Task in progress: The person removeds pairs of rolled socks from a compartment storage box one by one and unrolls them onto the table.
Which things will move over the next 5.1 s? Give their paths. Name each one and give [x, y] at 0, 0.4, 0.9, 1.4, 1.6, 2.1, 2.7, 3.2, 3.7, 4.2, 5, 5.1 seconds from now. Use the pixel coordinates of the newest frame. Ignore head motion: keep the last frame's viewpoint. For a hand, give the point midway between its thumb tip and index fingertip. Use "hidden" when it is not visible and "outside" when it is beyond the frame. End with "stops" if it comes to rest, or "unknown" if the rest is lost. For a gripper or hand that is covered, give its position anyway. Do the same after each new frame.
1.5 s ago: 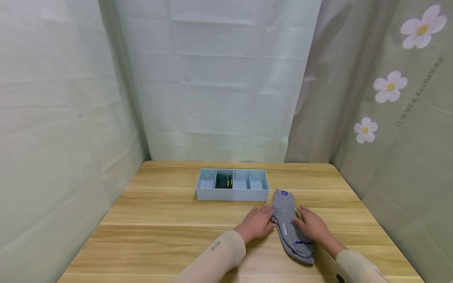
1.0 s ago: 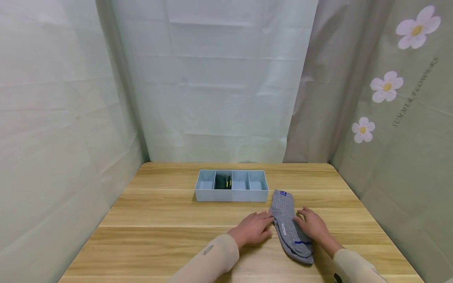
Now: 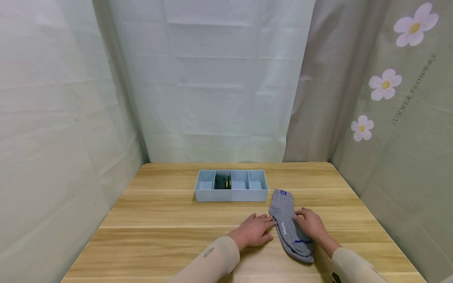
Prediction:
gray sock with blue stripe: [287, 223] [286, 223] [286, 223] [288, 223] [288, 223] [292, 223] [302, 223] [312, 226] [315, 230] [308, 229] [299, 219] [299, 219]
right hand: [288, 216] [286, 214] [287, 215] [288, 216] [289, 217] [295, 217] [305, 219] [317, 224] [312, 221] [303, 228] stops

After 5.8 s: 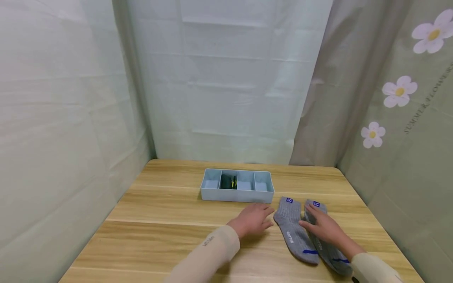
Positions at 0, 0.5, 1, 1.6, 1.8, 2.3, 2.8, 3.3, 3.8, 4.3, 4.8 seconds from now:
left hand: [266, 217] [256, 203] [241, 184] [226, 169] [225, 168] [226, 171] [226, 176] [226, 177] [226, 181] [227, 184] [225, 186]
right hand: [295, 215] [284, 203] [270, 190] [262, 184] stops

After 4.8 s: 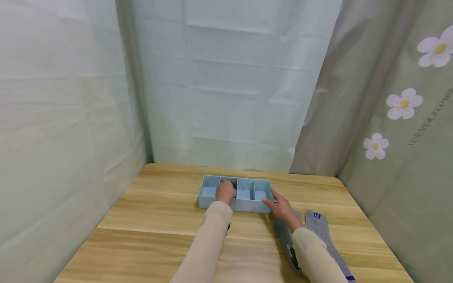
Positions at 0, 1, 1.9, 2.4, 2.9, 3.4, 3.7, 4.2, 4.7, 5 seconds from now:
pair of dark green socks: [232, 185] [234, 185] [230, 182] [239, 189] [246, 204] [244, 208] [234, 215] [229, 226] [227, 233] [225, 235]
left hand: [224, 193] [223, 191] [220, 175] [230, 183] [236, 197] [227, 206] [216, 215] [209, 228] [209, 225] [206, 225]
right hand: [261, 193] [261, 194] [261, 193] [250, 187] [237, 200] [234, 204] [232, 209] [225, 222] [221, 229] [219, 236]

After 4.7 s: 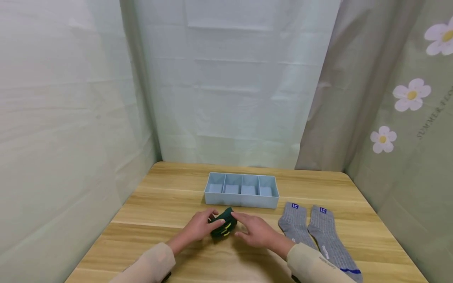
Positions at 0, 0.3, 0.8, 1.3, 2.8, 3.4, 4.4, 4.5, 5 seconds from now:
left hand: [214, 220] [210, 220] [206, 222] [204, 220] [203, 221] [199, 218] [194, 216] stops
right hand: [225, 224] [223, 230] [219, 248] [219, 252] [216, 243] [216, 244] unknown

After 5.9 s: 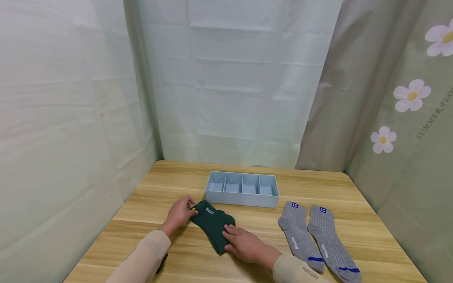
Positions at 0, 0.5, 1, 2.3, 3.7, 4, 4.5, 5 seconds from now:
left hand: [187, 209] [188, 211] [181, 207] [181, 202] [181, 199] [186, 207] [186, 211] [184, 207]

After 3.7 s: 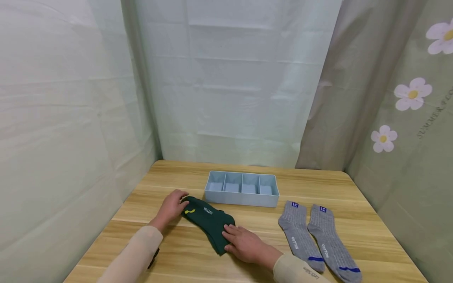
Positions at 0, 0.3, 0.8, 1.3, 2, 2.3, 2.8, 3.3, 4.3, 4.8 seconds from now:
left hand: [180, 199] [186, 207] [186, 211] [183, 208] [183, 205] [186, 212] [184, 210] [183, 207] [177, 216] [179, 219]

